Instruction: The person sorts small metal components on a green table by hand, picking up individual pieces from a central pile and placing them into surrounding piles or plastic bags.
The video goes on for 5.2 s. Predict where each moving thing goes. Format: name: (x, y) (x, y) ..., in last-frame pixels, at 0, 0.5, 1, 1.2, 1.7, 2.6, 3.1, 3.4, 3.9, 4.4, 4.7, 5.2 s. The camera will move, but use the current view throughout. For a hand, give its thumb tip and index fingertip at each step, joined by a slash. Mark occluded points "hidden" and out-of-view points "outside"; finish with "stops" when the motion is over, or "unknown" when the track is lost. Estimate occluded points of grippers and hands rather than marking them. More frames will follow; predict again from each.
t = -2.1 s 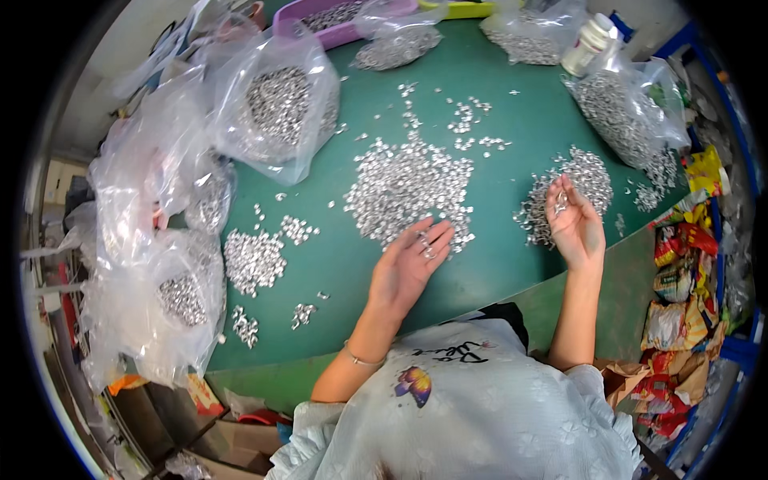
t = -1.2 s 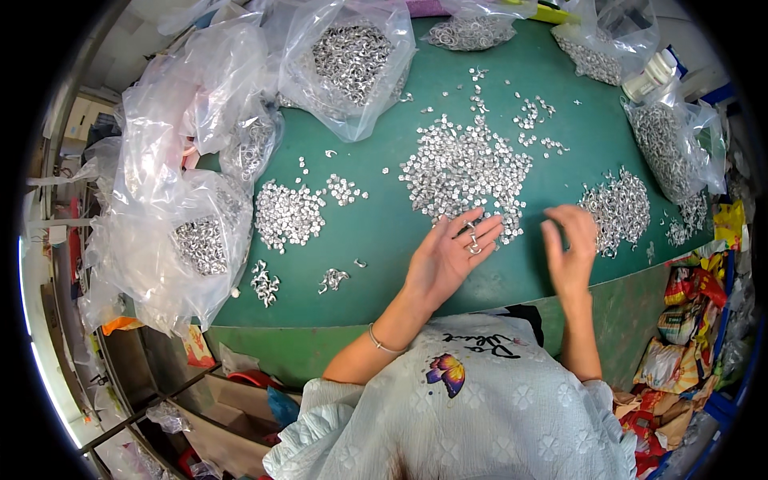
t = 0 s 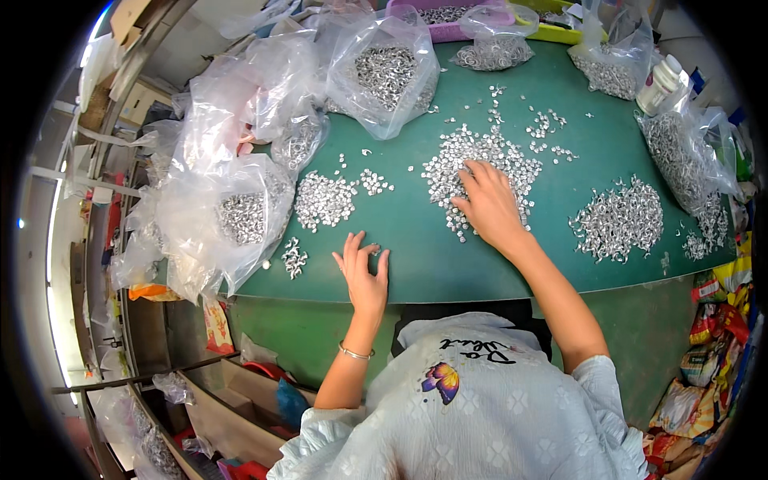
large pile of flat silver metal pieces: (480, 174) (480, 180) (480, 180) (480, 180) (480, 180) (480, 180) (480, 180) (480, 190) (482, 191) (494, 174) (481, 164) (481, 164)
left hand: (380, 254)/(377, 248) (382, 278)/(385, 273) (395, 350)/(395, 344) (393, 370)/(394, 358) (388, 387)/(391, 379) (439, 134)/(442, 114) (472, 127)/(471, 110) (488, 129)/(494, 113) (465, 115)/(469, 97) (471, 153)/(481, 137) (428, 152)/(434, 131) (423, 148)/(428, 137)
right hand: (457, 203)/(461, 178) (497, 225)/(499, 213) (546, 344)/(547, 348) (541, 345)/(543, 349) (545, 336)/(548, 339) (595, 145)/(596, 135) (546, 137)/(549, 118) (504, 124)/(501, 105) (484, 98)/(485, 92) (466, 22)/(460, 12) (490, 98)/(487, 94) (506, 142)/(510, 134)

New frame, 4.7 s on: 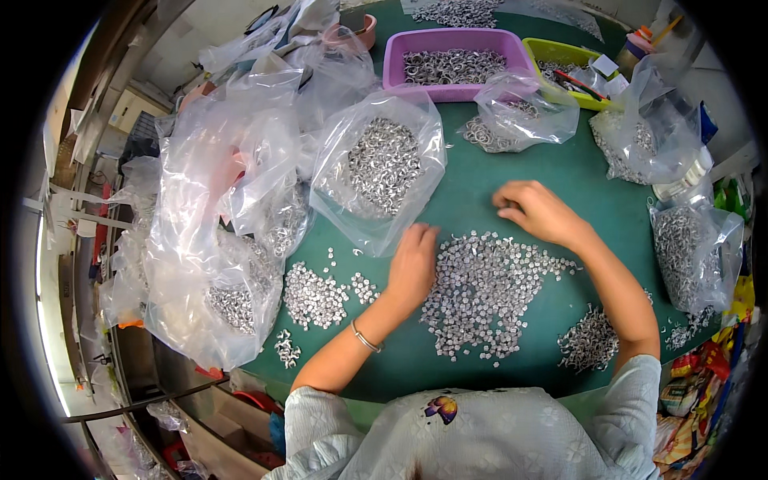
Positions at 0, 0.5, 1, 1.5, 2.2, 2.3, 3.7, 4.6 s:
left hand: (428, 251)/(436, 228) (422, 241)/(429, 229) (449, 245)/(455, 233) (454, 245)/(453, 235) (490, 250)/(498, 250) (489, 247)/(503, 252) (458, 155)/(458, 138) (484, 253)/(493, 246)
right hand: (504, 201)/(502, 195) (512, 238)/(517, 229) (520, 254)/(520, 252) (516, 257)/(514, 248) (516, 250)/(513, 241) (514, 253)/(510, 243) (516, 278)/(512, 262) (513, 261)/(515, 257)

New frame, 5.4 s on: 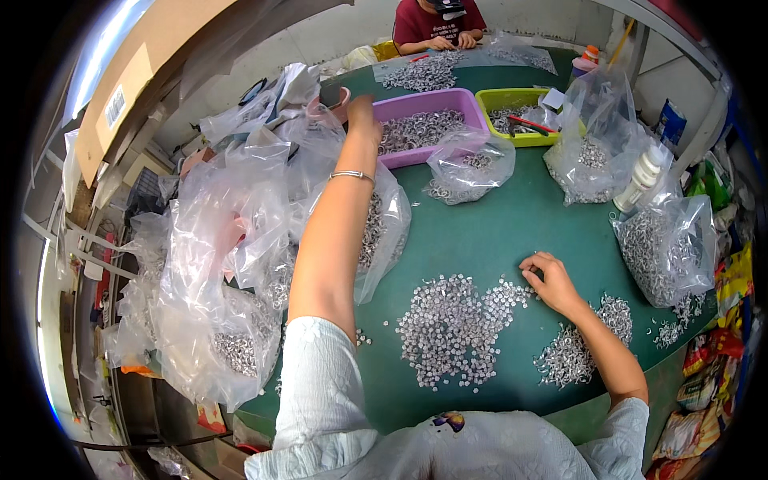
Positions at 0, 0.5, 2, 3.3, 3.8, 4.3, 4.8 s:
left hand: (373, 92)/(369, 82) (443, 269)/(451, 253) (467, 297)/(470, 288) (445, 279)/(447, 273) (454, 351)/(457, 325) (443, 351)/(446, 331) (464, 366)/(467, 355)
right hand: (528, 272)/(527, 266) (489, 287)/(491, 281) (484, 287)/(487, 282) (481, 291)/(478, 288) (469, 372)/(468, 336) (472, 313)/(472, 305) (474, 369)/(470, 369)

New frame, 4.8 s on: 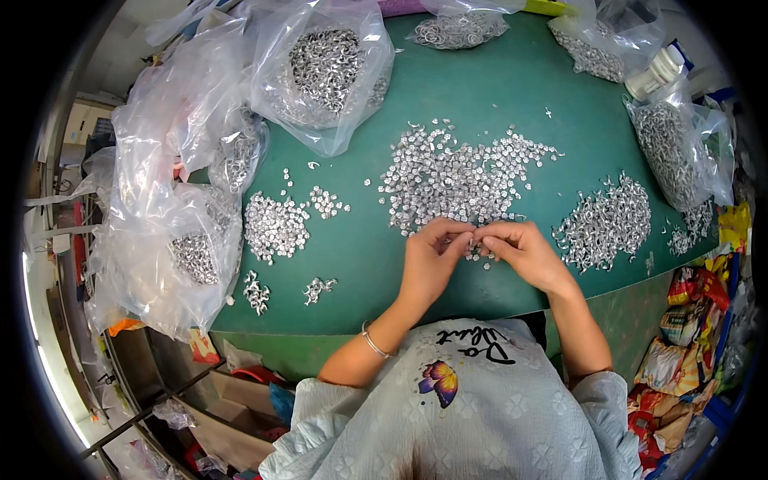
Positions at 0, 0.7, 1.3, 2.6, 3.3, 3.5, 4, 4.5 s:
handful of silver metal hooks: hidden hidden hidden (496, 157) (496, 147) (494, 146) (486, 143) hidden
left hand: (468, 237)/(471, 223) (447, 192)/(444, 181) (441, 200)/(441, 190) (421, 176)/(414, 171) (426, 180)/(421, 173) (434, 185)/(426, 181) (403, 152)/(413, 153) (384, 164)/(392, 161)
right hand: (483, 241)/(476, 242) (529, 164)/(524, 167) (526, 166)/(520, 167) (489, 140)/(492, 147) (481, 127)/(476, 129) (465, 156)/(467, 147) (475, 126)/(474, 126) (417, 124)/(427, 121)

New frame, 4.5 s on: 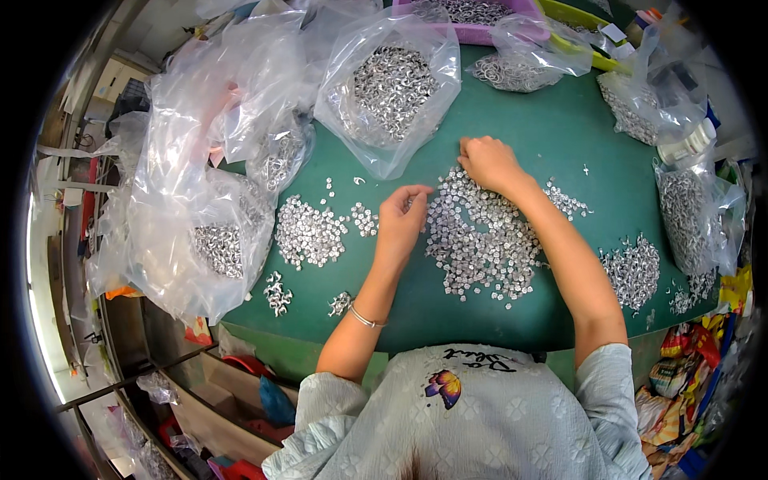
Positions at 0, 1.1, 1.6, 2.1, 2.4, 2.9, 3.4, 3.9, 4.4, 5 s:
handful of silver metal hooks: hidden hidden hidden hidden hidden (484, 232) (500, 272) (504, 274) hidden hidden
left hand: (425, 194)/(432, 192) (417, 253)/(417, 247) (442, 227)/(440, 218) (443, 240)/(442, 230) (439, 232)/(436, 229) (430, 238)/(445, 235) (480, 266)/(495, 244) (498, 300)/(500, 288) (448, 292)/(445, 287) (377, 304)/(375, 296)
right hand: (459, 158)/(468, 156) (472, 166)/(474, 159) (472, 159)/(472, 154) (465, 194)/(463, 196) (459, 220)/(459, 210) (480, 214)/(474, 226) (507, 253)/(493, 246) (531, 260)/(502, 245) (584, 267)/(579, 256) (546, 271)/(551, 260)

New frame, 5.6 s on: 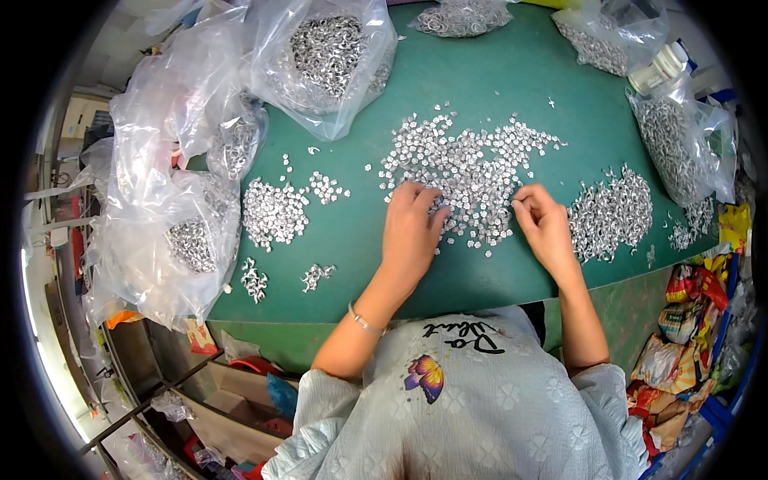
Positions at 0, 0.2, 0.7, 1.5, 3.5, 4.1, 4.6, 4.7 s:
left hand: (444, 209)/(437, 194) (451, 202)/(445, 194) (444, 206)/(447, 203) (424, 204)/(418, 188) (339, 264)/(337, 249) (415, 230)/(433, 218) (409, 213)/(404, 207) (405, 214)/(401, 211)
right hand: (515, 205)/(521, 203) (507, 214)/(512, 206) (508, 212)/(514, 208) (503, 172)/(503, 160) (449, 208)/(439, 208) (450, 251)/(427, 236) (454, 204)/(445, 192) (457, 201)/(454, 193)

